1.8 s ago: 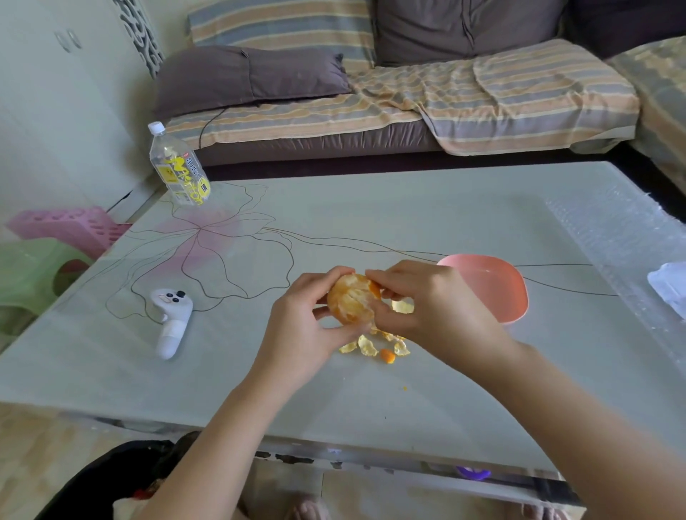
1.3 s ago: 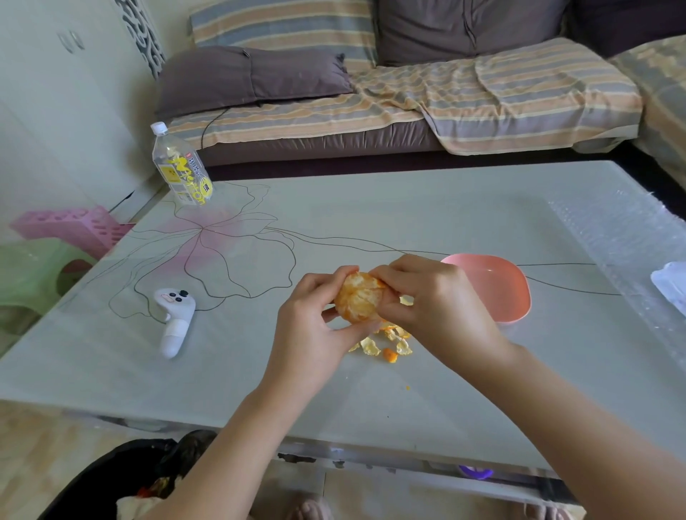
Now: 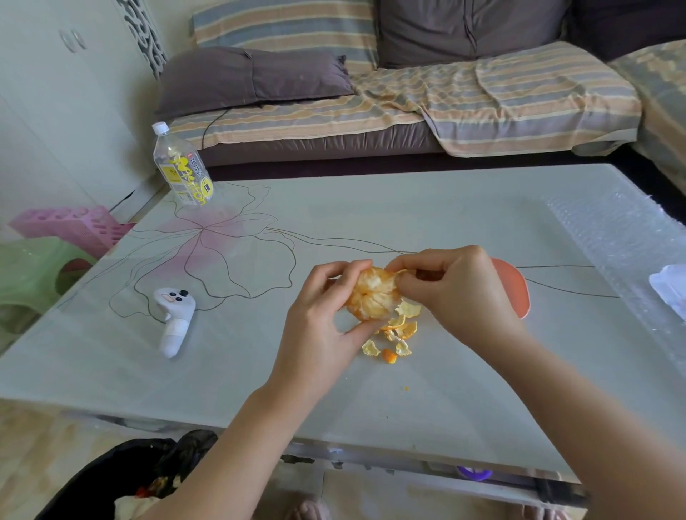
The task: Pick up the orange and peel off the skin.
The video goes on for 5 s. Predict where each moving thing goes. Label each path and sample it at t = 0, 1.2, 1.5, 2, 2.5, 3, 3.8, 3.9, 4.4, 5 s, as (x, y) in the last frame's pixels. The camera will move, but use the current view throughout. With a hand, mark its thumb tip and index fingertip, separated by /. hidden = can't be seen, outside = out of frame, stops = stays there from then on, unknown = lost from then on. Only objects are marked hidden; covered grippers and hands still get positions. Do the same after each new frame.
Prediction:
orange: (373, 295) (350, 271) (355, 275) (358, 278) (351, 278) (364, 283) (363, 278) (364, 278) (358, 274) (358, 273)
left hand: (386, 318)/(371, 262) (347, 273)/(364, 263) (361, 276)/(374, 268) (365, 277)/(380, 272) (354, 276)/(369, 273) (368, 286)/(383, 284) (368, 280)/(381, 274) (370, 279)/(382, 274) (358, 273)/(375, 265) (359, 275)/(376, 262)
right hand: (405, 279)/(386, 278) (372, 279)/(366, 262) (380, 282)/(381, 288) (383, 286)/(397, 301) (383, 281)/(390, 292) (402, 283)/(418, 300) (401, 284)/(415, 299) (403, 282)/(418, 298) (397, 266)/(390, 277) (395, 266)/(384, 279)

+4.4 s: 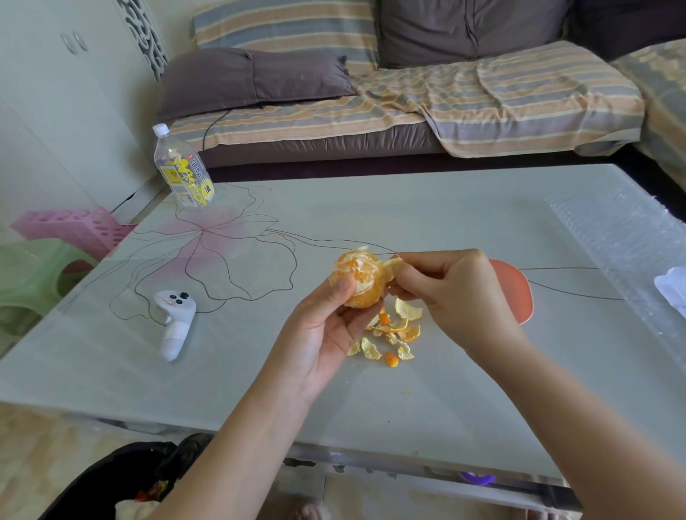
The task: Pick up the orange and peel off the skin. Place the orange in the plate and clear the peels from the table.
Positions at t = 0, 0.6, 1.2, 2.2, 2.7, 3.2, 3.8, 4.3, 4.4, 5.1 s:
orange: (359, 278) (358, 277) (317, 271) (470, 284) (491, 299) stops
pile of orange peels: (389, 332) (389, 332) (389, 332) (389, 332) (389, 332) (389, 332) (381, 369) (349, 376) (343, 379) (337, 399)
left hand: (358, 277)/(376, 268) (359, 280)/(377, 266) (317, 268)/(326, 260) (492, 307)/(477, 270) (499, 313)/(496, 270) (337, 309)/(343, 298) (355, 354)/(359, 353) (260, 423)/(271, 422) (273, 439)/(288, 449) (303, 424)/(310, 452)
right hand: (398, 269)/(391, 281) (397, 269)/(385, 283) (400, 300)/(394, 313) (581, 301)/(569, 303) (566, 347)/(539, 334) (392, 317)/(385, 285) (368, 349)/(357, 338) (327, 382)/(343, 336) (322, 378)/(340, 342) (346, 405)/(349, 398)

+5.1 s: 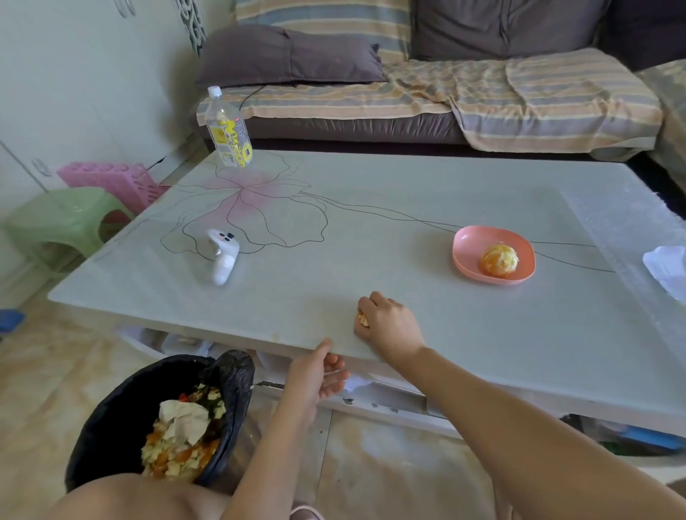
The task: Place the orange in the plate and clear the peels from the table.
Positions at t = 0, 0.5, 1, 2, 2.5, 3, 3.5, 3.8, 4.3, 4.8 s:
pile of orange peels: (363, 319) (328, 291) (122, 440) hidden hidden hidden hidden hidden hidden hidden
left hand: (332, 341)/(337, 360) (259, 343)/(263, 348) (94, 391)/(95, 400) (300, 347)/(302, 323) (274, 336)/(269, 309) (208, 350)/(208, 331) (116, 372)/(114, 363) (120, 368)/(116, 356) (151, 338)/(153, 321) (403, 249)/(409, 235)
right hand: (366, 333)/(371, 326) (329, 272)/(324, 278) (103, 389)/(142, 415) (405, 295)/(394, 280) (377, 328)/(377, 329) (263, 351)/(270, 353) (169, 398)/(175, 404) (168, 400)/(171, 407) (213, 342)/(216, 343) (500, 245)/(486, 238)

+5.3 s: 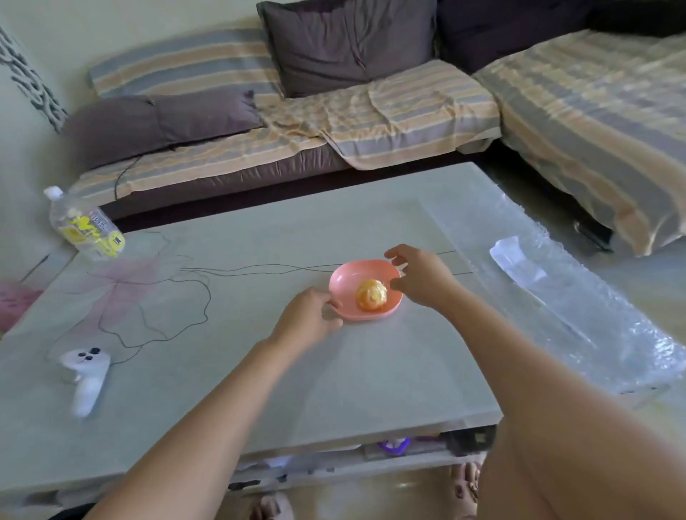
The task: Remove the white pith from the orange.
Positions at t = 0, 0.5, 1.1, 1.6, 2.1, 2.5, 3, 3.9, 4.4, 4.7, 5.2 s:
orange: (371, 295) (363, 300) (332, 292) (304, 314) (278, 329) (278, 332) (278, 328) (257, 335) (261, 337) (261, 342) (261, 345)
pink plate: (366, 289) (348, 291) (308, 307) stops
strand of white pith: hidden hidden hidden hidden hidden hidden hidden (325, 372) (337, 368) (333, 366) (347, 376)
left hand: (338, 319)/(340, 306) (341, 323)/(346, 319) (314, 290)/(308, 285) (286, 309)/(323, 312) (276, 322)/(301, 315) (276, 332)/(297, 314) (273, 316)/(299, 319) (251, 321)/(270, 324) (255, 326)/(269, 327) (256, 336)/(270, 333) (259, 339)/(273, 335)
right hand: (393, 280)/(386, 254) (358, 310)/(361, 280) (330, 311)/(330, 278) (314, 339)/(294, 289) (295, 334)/(294, 325) (296, 341)/(302, 338) (299, 314)/(305, 321) (332, 367)/(320, 371) (349, 354)/(325, 363) (337, 353)/(320, 354) (354, 366)/(319, 363)

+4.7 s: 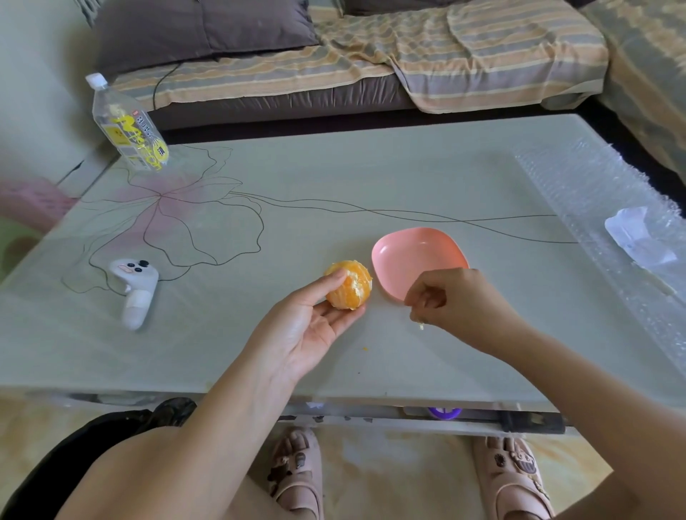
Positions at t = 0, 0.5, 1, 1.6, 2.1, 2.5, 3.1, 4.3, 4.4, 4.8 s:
orange: (348, 284) (349, 288) (355, 293) (371, 305) (377, 285) (368, 272) (371, 279) (363, 272) (363, 273) (351, 271)
strand of white pith: (421, 325) (431, 338) (428, 327) (411, 321) (397, 315) (385, 310) stops
left hand: (348, 277)/(352, 276) (351, 280)/(356, 278) (356, 286)/(360, 285) (367, 282)/(373, 293) (372, 272)/(387, 269) (382, 273)/(363, 242) (370, 271)/(385, 265) (366, 268)/(362, 246) (365, 263)/(367, 253) (339, 257)/(356, 256)
right hand: (424, 311)/(410, 309) (438, 328)/(402, 318) (432, 317)/(431, 322) (419, 308)/(415, 290) (396, 289)/(397, 285) (395, 287)/(393, 286) (399, 281)/(401, 280) (391, 288)/(393, 286) (391, 287)/(392, 285) (383, 289)/(386, 285)

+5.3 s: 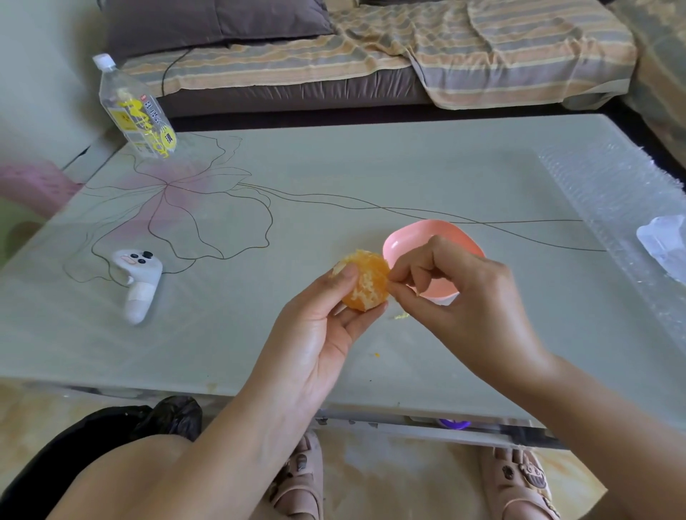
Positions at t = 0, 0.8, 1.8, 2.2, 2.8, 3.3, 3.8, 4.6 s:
orange: (363, 280) (360, 276) (342, 275) (323, 288) (331, 296) (345, 290) (349, 284) (347, 278)
left hand: (359, 269)/(372, 266) (356, 267)/(371, 259) (333, 261)/(348, 263) (318, 275)/(327, 278) (330, 279)/(343, 283) (336, 280)/(357, 283) (341, 276)/(360, 271) (338, 266)/(351, 260)
right hand: (397, 285)/(422, 289) (382, 291)/(410, 275) (384, 301)/(406, 290) (393, 303)/(370, 307) (351, 289)/(343, 283) (372, 279)/(368, 285) (378, 278)/(373, 279) (384, 268)/(373, 265)

